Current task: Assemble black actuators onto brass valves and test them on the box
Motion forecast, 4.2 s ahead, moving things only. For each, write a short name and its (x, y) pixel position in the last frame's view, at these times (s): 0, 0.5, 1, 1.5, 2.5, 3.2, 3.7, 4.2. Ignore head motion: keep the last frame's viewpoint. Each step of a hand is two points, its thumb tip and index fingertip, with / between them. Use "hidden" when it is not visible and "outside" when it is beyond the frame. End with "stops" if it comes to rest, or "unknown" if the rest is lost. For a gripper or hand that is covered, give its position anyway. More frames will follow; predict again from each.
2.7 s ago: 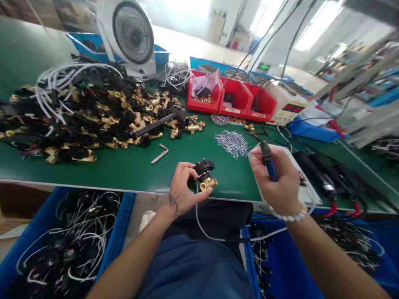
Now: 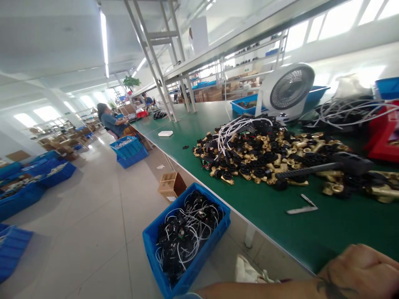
black actuator with brass valve: hidden hidden outside hidden hidden (383, 285) (386, 286) outside

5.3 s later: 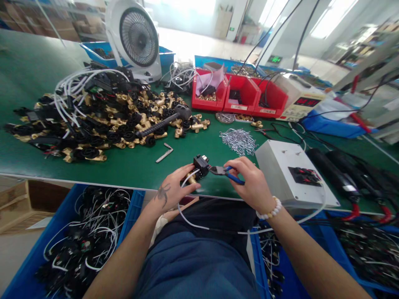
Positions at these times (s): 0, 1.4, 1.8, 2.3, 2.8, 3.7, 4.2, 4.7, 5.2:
black actuator with brass valve: (199, 168) (220, 167) (202, 168) (209, 169) (212, 170) (223, 175) (223, 180) (223, 186) (230, 195)
blue-handled cutting pliers: (226, 173) (241, 177) (233, 180) (231, 191) (266, 188) (257, 180) (251, 175) stops
left hand: (199, 183)/(197, 166) (216, 191)/(209, 163) (207, 165)/(197, 157) (205, 162)/(204, 160) (207, 163)/(204, 161) (219, 168)/(207, 150) (220, 177)/(206, 153) (236, 205)/(219, 167) (242, 228)/(229, 175)
right hand: (230, 172)/(221, 168) (230, 178)/(227, 176) (225, 183)/(223, 178) (236, 191)/(229, 188) (252, 186)/(249, 182) (234, 189)/(231, 158) (252, 170)/(254, 144) (274, 149)/(279, 150) (281, 146)/(282, 148)

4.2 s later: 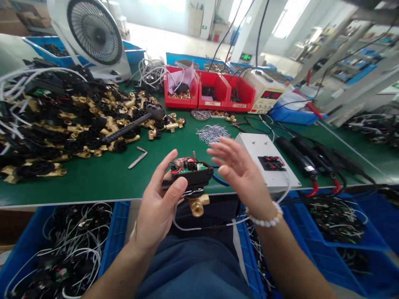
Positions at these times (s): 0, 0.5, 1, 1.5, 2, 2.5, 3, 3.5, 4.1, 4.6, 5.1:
black actuator with brass valve: (192, 179) (189, 186) (196, 194) (198, 197) (199, 203) (200, 207) (193, 177) (193, 178) (191, 178) (189, 177) (163, 187)
left hand: (185, 176)/(175, 153) (201, 204)/(184, 167) (210, 225)/(192, 174) (210, 221)/(193, 173) (213, 224)/(195, 178) (216, 231)/(194, 182) (178, 172)/(187, 163) (179, 172)/(189, 164) (178, 174)/(185, 165) (170, 172)/(190, 170) (163, 178)/(179, 176)
right hand: (217, 165)/(219, 140) (246, 142)/(251, 142) (252, 139)/(253, 140) (253, 136)/(254, 139) (252, 135)/(255, 142) (253, 133)/(255, 143) (256, 136)/(255, 143) stops

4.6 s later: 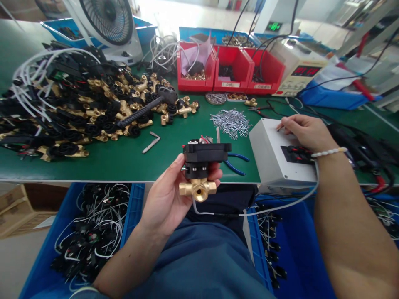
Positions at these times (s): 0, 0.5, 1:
black actuator with brass valve: (203, 162) (175, 171) (175, 171)
left hand: (183, 156)/(204, 154) (175, 163)/(193, 159) (178, 156)/(197, 158)
right hand: (281, 121)/(278, 129) (281, 122)/(278, 128) (281, 107)/(281, 128)

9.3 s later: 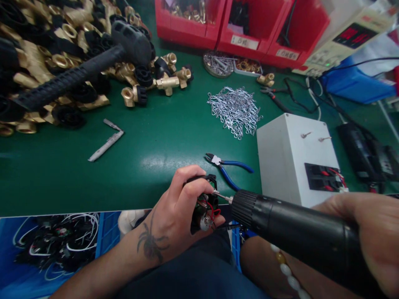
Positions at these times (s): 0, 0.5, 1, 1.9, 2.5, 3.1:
black actuator with brass valve: (205, 208) (202, 207) (193, 200) (197, 199) (202, 204) (210, 210)
black electric screwdriver: hidden hidden (329, 212) hidden hidden (340, 97)
left hand: (219, 210)/(215, 191) (218, 213)/(209, 190) (212, 210)/(200, 186) (216, 209)/(203, 185) (222, 213)/(208, 191) (231, 220)/(214, 198)

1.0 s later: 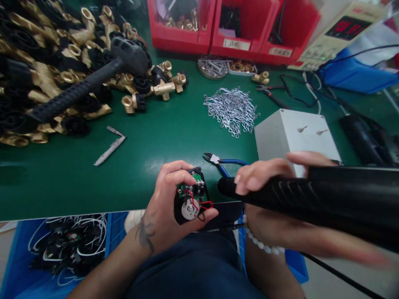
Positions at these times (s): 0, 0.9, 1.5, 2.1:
black actuator with brass valve: (192, 198) (196, 197) (201, 201) (208, 207)
black electric screwdriver: (312, 198) hidden (344, 140) (310, 92)
left hand: (212, 207)/(197, 183) (215, 207)/(200, 183) (221, 210)/(205, 188) (230, 217)/(211, 195)
right hand: (273, 213)/(267, 169) (258, 168)/(290, 187) (279, 118)/(293, 142) (230, 124)/(251, 141)

